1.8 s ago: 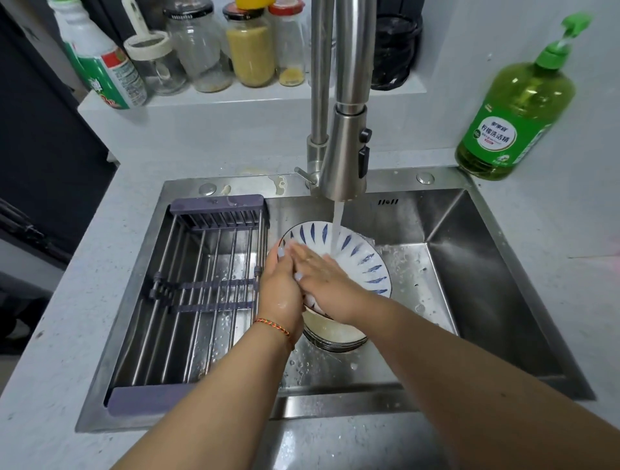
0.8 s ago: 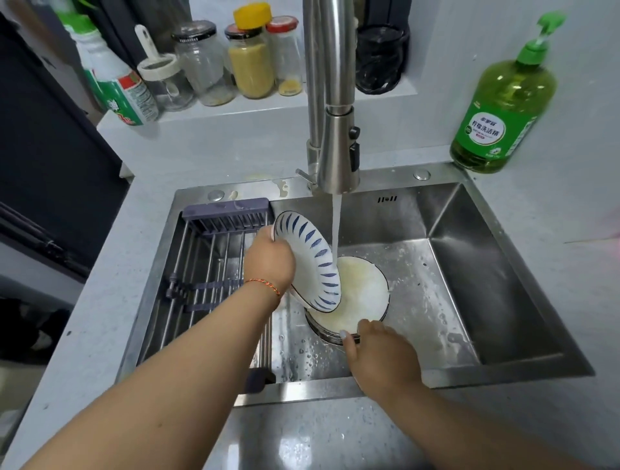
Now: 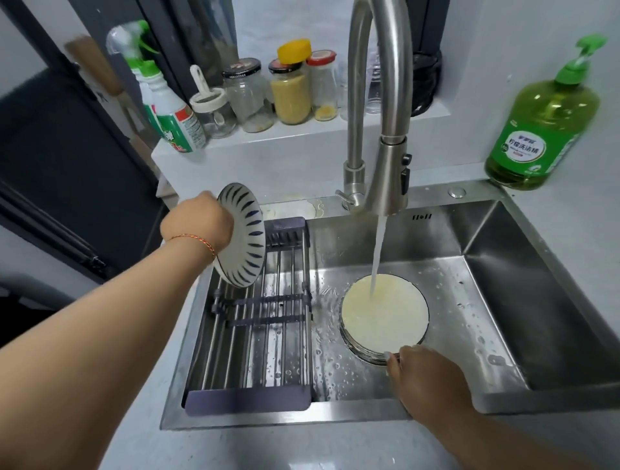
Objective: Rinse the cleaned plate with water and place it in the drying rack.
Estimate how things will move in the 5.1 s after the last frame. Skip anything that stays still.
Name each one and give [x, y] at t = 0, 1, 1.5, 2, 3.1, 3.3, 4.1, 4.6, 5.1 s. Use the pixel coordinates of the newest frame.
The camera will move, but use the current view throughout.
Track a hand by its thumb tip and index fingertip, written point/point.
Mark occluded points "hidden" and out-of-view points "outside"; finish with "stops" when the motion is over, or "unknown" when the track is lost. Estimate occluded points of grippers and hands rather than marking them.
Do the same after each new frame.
white plate with blue leaf pattern: [239, 235] [234, 267] stops
plain white plate with dark rim: [385, 313] [385, 313] [385, 313] [385, 313] [389, 304] [391, 292] [402, 311] [403, 299] [406, 284]
left hand: [208, 208]/[205, 205] [212, 243]/[203, 247] [338, 290]/[336, 291] [362, 341]/[357, 344] [359, 345]/[357, 318] [355, 304]/[354, 296] [351, 299]/[356, 291] [350, 290]/[361, 282] [360, 281]/[372, 277]
right hand: [390, 346]/[400, 363] [387, 363]/[403, 380] [388, 351]/[398, 367] [389, 348]/[393, 356] [382, 359]/[397, 349] [381, 358]/[396, 350] [390, 327]/[391, 301] [385, 298]/[388, 275] [356, 288]/[352, 273]

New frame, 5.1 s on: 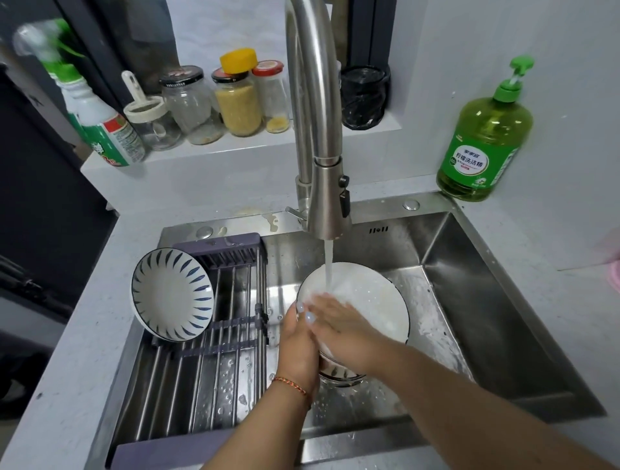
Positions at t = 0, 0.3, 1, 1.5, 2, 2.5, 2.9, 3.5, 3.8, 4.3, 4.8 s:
plain white plate with dark rim: [353, 312] [341, 310] [339, 317] [353, 310] [356, 314] [360, 285] [351, 285] [331, 288] [323, 289] [349, 326] [345, 306]
left hand: [313, 304]/[325, 298] [296, 289]/[312, 286] [298, 295]/[312, 293] [345, 291]/[341, 294] [361, 284]/[343, 268] [318, 259]/[327, 275] [308, 272]/[321, 271] [316, 282]/[316, 277] [321, 283]/[315, 286] [352, 320]/[339, 293] [327, 300]/[321, 277]
right hand: [307, 314]/[305, 295] [331, 331]/[345, 309] [360, 331]/[347, 311] [364, 352]/[346, 329] [359, 332]/[368, 345] [370, 286]/[367, 279] [383, 276]/[368, 270] [371, 277]/[379, 265] [330, 320]/[332, 282] [307, 268]/[293, 277] [356, 248]/[351, 271]

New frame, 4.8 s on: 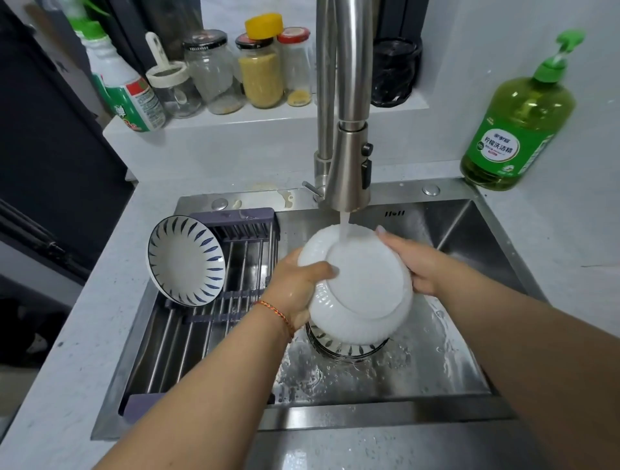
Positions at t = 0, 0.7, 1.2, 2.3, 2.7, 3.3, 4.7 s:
plain white plate with dark rim: [356, 284] [381, 266] [351, 293] [359, 280] [356, 280] [320, 278] [228, 231]
left hand: [338, 275]/[334, 253] [396, 267]/[380, 245] [371, 230]/[364, 228] [315, 247]/[329, 252] [316, 253]/[315, 240] [296, 273]/[288, 236] [189, 195]/[185, 191]
right hand: [371, 227]/[364, 251] [424, 255]/[388, 253] [387, 267]/[366, 263] [335, 323]/[324, 294] [312, 283]/[307, 249] [331, 320]/[331, 301] [342, 352]/[355, 367]

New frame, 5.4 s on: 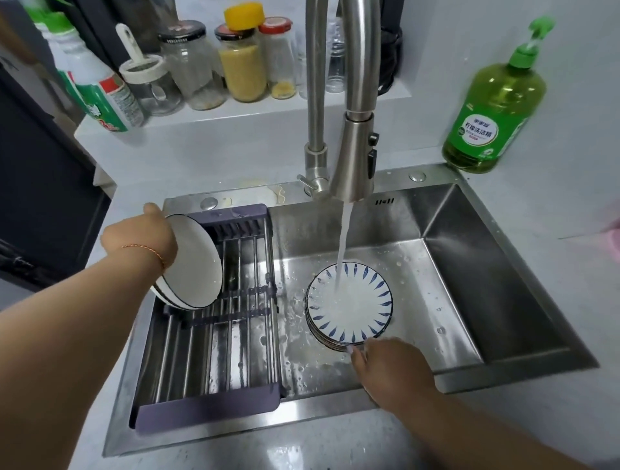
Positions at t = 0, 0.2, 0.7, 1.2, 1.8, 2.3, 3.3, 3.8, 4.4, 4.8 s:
white plate with blue leaf pattern: [350, 302] [350, 302] [350, 302] [348, 302] [349, 302] [351, 301] [342, 296] [345, 291] [356, 283] [353, 270]
left hand: [150, 240]/[145, 218] [156, 232]/[137, 214] [328, 294]/[324, 306] [325, 339]/[329, 341] [319, 313]/[317, 316] [326, 334]/[332, 338] [327, 320]/[327, 308] [309, 294]/[323, 291] [308, 271]/[328, 263] [304, 259]/[323, 262]
right hand: [348, 339]/[360, 352] [348, 339]/[362, 353] [349, 340]/[362, 352] [349, 340]/[362, 351] [347, 340]/[362, 352] [347, 341]/[361, 354] [347, 338]/[360, 347] [361, 317]/[355, 318] [348, 278]/[346, 239] [318, 298]/[305, 265]

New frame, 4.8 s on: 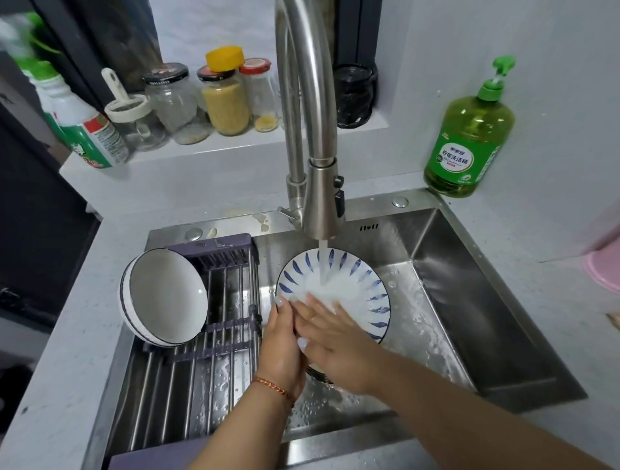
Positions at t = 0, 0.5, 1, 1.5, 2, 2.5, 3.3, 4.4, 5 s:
white plate with blue leaf pattern: [333, 302] [320, 313] [334, 298] [348, 295] [334, 274] [311, 297] [320, 302] [340, 295] [341, 311]
left hand: [283, 293]/[305, 293] [279, 294]/[296, 298] [354, 295]/[338, 287] [326, 239]/[331, 253] [305, 266]/[313, 267] [307, 294]/[299, 280] [309, 301]/[302, 283] [293, 268]/[303, 281] [296, 280]/[319, 277]
right hand: [296, 335]/[283, 299] [347, 335]/[338, 308] [353, 328]/[354, 334] [349, 308]/[348, 301] [364, 279]/[346, 269] [359, 285]/[363, 265] [341, 253]/[342, 268] [342, 309]/[341, 303] [304, 311]/[291, 286]

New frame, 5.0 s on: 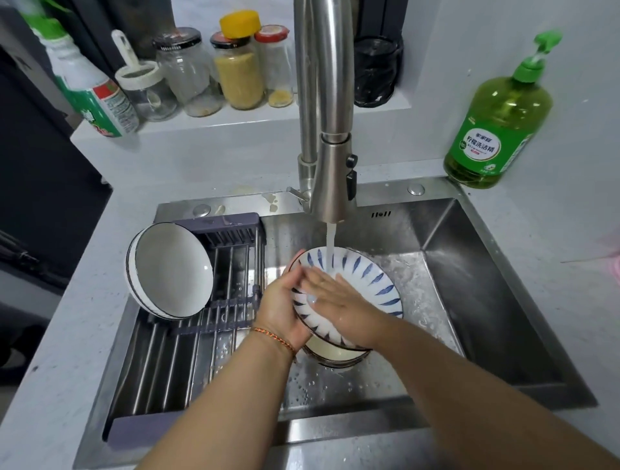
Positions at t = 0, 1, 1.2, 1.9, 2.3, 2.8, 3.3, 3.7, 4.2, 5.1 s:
white plate with blue leaf pattern: [346, 298] [298, 290] [289, 268] [186, 259] [173, 263] [174, 268] stops
plain white plate with dark rim: [335, 351] [335, 351] [335, 351] [335, 351] [335, 351] [335, 351] [335, 351] [322, 308] [347, 325] [353, 292]
left hand: [301, 263]/[325, 262] [297, 251]/[292, 249] [246, 250]/[274, 249] [92, 239]/[122, 224] [89, 237]/[139, 230] [94, 247]/[117, 237] [292, 319]/[295, 317] [299, 346]/[303, 342] [298, 331]/[294, 329] [293, 285]/[317, 288]
right hand: [307, 295]/[296, 269] [308, 321]/[301, 312] [299, 304]/[289, 290] [181, 277]/[184, 279] [154, 274]/[149, 282] [170, 294]/[159, 273] [375, 328]/[381, 333] [376, 338]/[374, 342] [386, 353]/[380, 351] [333, 333]/[317, 322]

